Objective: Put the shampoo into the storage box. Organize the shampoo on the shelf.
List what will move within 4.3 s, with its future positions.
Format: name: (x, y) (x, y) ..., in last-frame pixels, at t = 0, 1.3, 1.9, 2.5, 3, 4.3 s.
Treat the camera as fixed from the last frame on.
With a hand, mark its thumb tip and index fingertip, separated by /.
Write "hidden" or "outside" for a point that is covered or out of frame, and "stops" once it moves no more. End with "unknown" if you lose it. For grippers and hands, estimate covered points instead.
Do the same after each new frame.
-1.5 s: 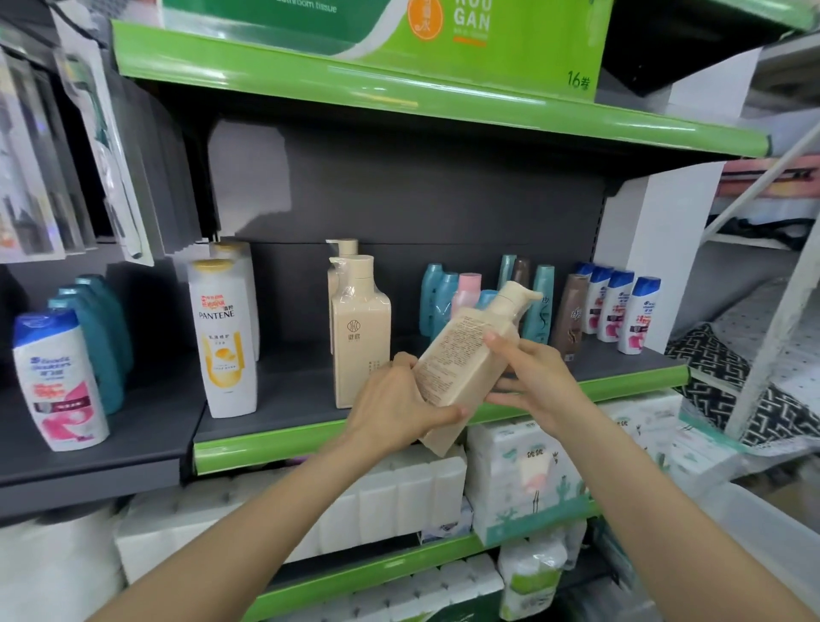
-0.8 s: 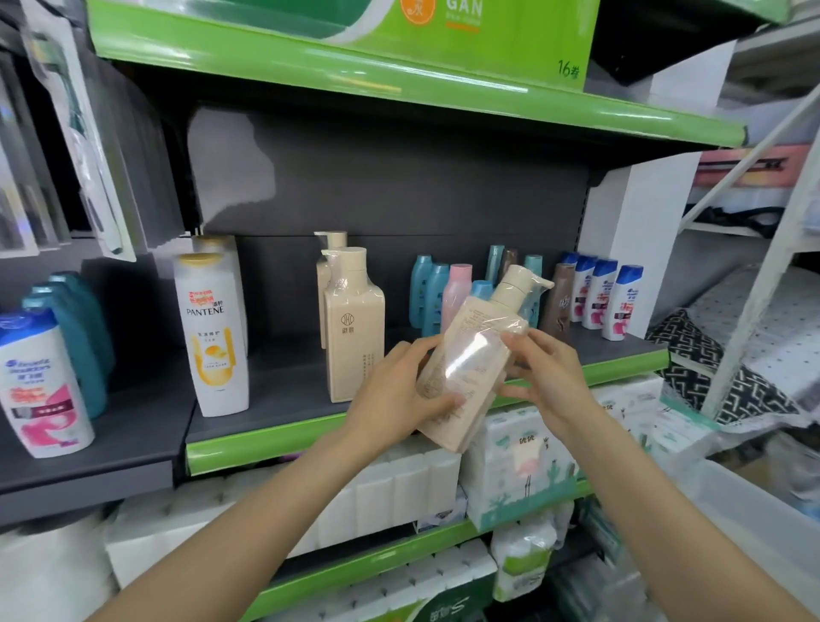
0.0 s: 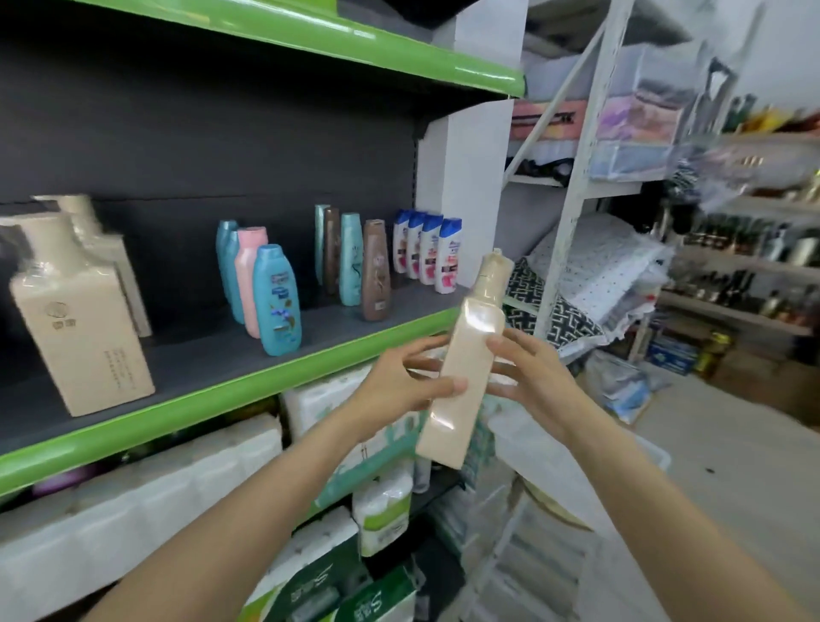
beige pump bottle: (464, 372) (598, 382) (583, 410) (581, 413) (593, 403) hidden
left hand: (461, 388)/(457, 341) (584, 390)/(582, 375) (569, 415)/(566, 403) (564, 415)/(559, 404) (535, 368)/(530, 367) (68, 155)/(72, 155)
right hand: (483, 341)/(474, 330) (602, 392)/(608, 377) (585, 419)/(592, 409) (585, 423)/(584, 409) (566, 369)/(559, 367) (138, 194)/(122, 197)

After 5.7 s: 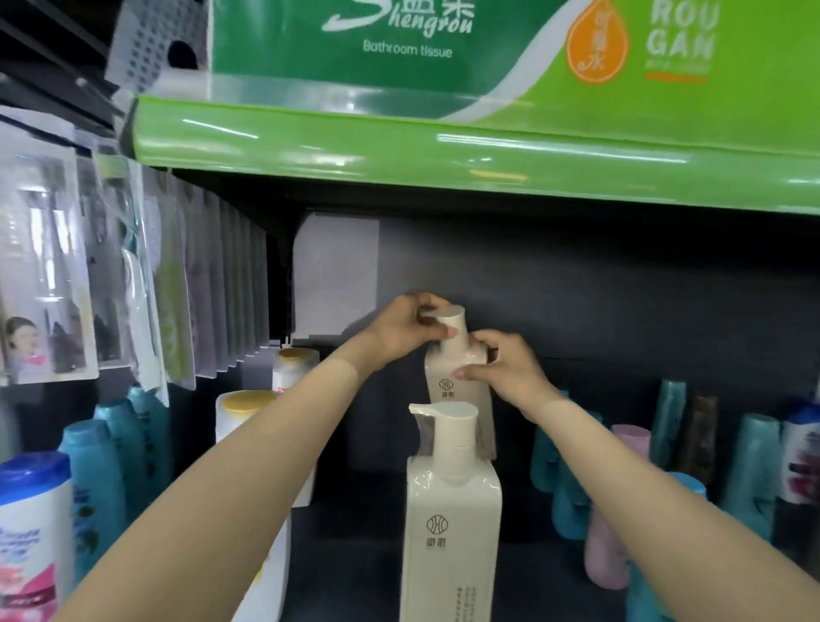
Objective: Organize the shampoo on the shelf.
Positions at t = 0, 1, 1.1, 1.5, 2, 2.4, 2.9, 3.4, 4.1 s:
beige pump bottle: (459, 382) outside outside outside outside outside outside outside outside
left hand: (453, 334)/(451, 313) (769, 392)/(741, 340) outside/(755, 381) outside outside outside outside outside outside
right hand: (450, 378)/(458, 346) (812, 535)/outside outside outside outside outside outside outside outside

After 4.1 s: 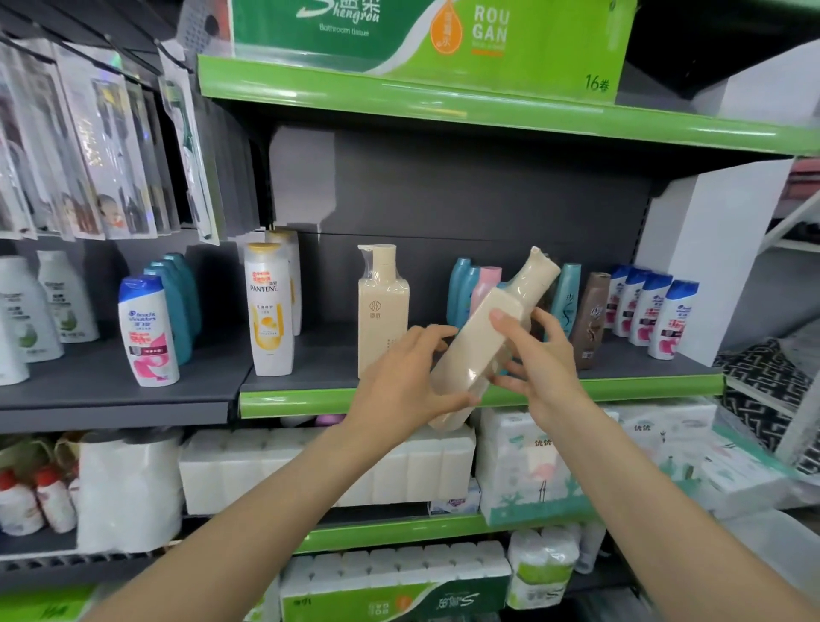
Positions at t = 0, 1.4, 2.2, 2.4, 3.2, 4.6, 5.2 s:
beige pump bottle: (484, 346) (432, 281) (409, 295) (400, 283) (381, 261) (348, 268) (348, 268)
left hand: (479, 392)/(460, 326) (381, 248)/(385, 238) (382, 256)/(384, 243) (384, 257)/(384, 243) (383, 255)/(383, 242) (251, 288)/(240, 268) (256, 299)/(253, 268)
right hand: (494, 314)/(518, 302) (426, 259)/(443, 235) (395, 256)/(400, 241) (387, 252)/(389, 244) (379, 251)/(378, 233) (271, 287)/(289, 257) (257, 281)/(277, 267)

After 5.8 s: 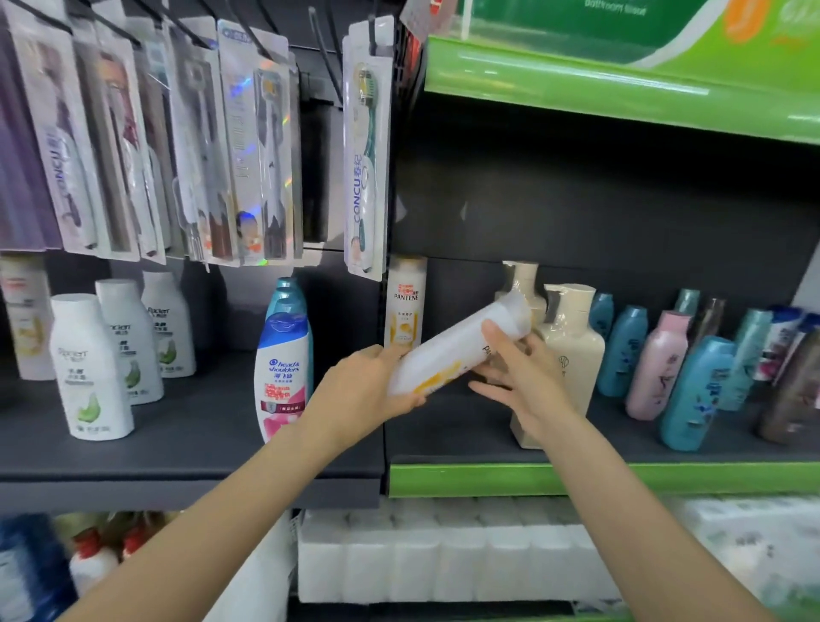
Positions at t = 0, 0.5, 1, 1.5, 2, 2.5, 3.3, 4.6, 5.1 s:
white and gold Pantene bottle: (455, 353) (453, 347) (442, 343) (444, 338) (453, 342) (441, 353) (427, 361) (421, 364) (421, 365)
white and gold Pantene bottle: (405, 314) (405, 314) (405, 314) (405, 314) (405, 314) (405, 314) (405, 314) (405, 314) (406, 276)
left hand: (427, 391)/(415, 340) (410, 386)/(403, 348) (393, 398)/(377, 333) (405, 391)/(386, 345) (441, 391)/(422, 339) (435, 365)/(433, 316) (421, 363)/(418, 314) (433, 310)/(434, 273) (430, 308)/(436, 271)
right hand: (484, 324)/(488, 317) (500, 323)/(494, 314) (492, 333)/(473, 328) (497, 325)/(477, 320) (472, 300)/(477, 296) (435, 319)/(463, 298) (434, 325)/(442, 311) (448, 289)/(446, 273) (407, 267)/(414, 242)

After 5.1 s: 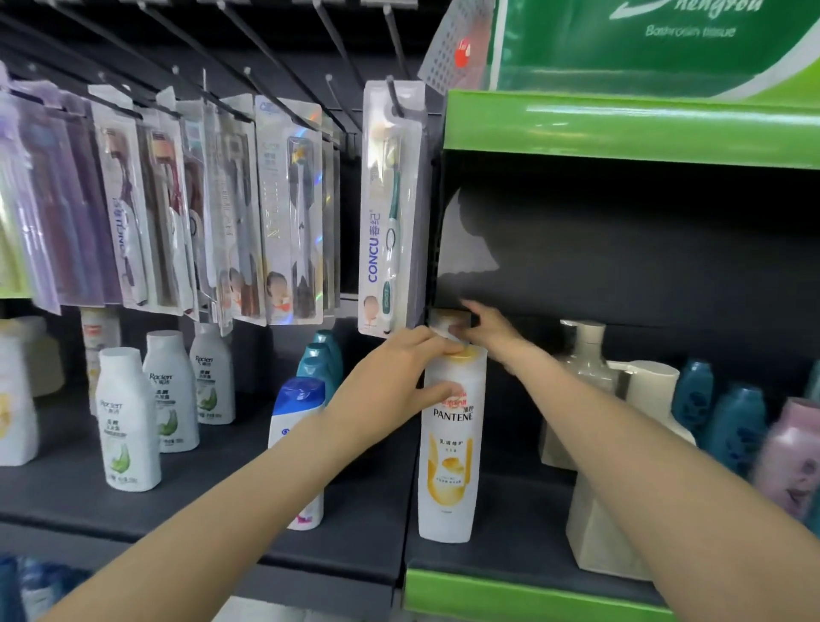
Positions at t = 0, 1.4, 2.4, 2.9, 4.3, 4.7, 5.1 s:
white and gold Pantene bottle: (447, 333) (550, 484) (617, 472) (644, 522) (641, 504) (570, 436) (509, 406)
left hand: (459, 384)/(469, 340) (470, 386)/(470, 338) (522, 494)/(511, 404) (511, 561)/(513, 439) (551, 485)/(563, 466) (472, 372)/(480, 323) (460, 388)/(477, 338)
right hand: (446, 326)/(456, 297) (541, 366)/(568, 352) (701, 392)/(670, 376) (717, 435)/(711, 368) (622, 370)/(619, 339) (557, 362)/(594, 319) (503, 360)/(533, 327)

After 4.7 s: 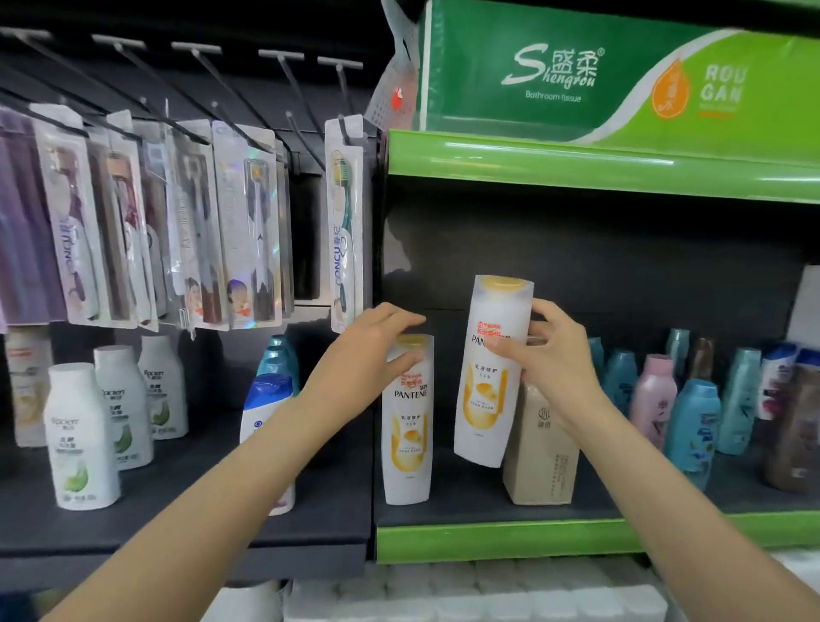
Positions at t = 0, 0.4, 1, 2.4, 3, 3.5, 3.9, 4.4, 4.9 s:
white and gold Pantene bottle: (492, 371) (456, 370) (425, 350) (396, 330) (396, 329) (390, 352) stops
left hand: (421, 350)/(424, 311) (412, 367)/(422, 325) (410, 371)/(420, 332) (409, 371)/(418, 332) (408, 371)/(416, 332) (413, 368)/(418, 329) (390, 362)/(395, 345) (242, 422)/(235, 390) (233, 431)/(249, 400)
right hand: (484, 336)/(508, 302) (444, 342)/(465, 314) (412, 354)/(423, 325) (396, 316)/(392, 310) (398, 319)/(405, 303) (417, 308)/(415, 300) (420, 317)/(406, 311) (293, 417)/(304, 383) (262, 427)/(270, 414)

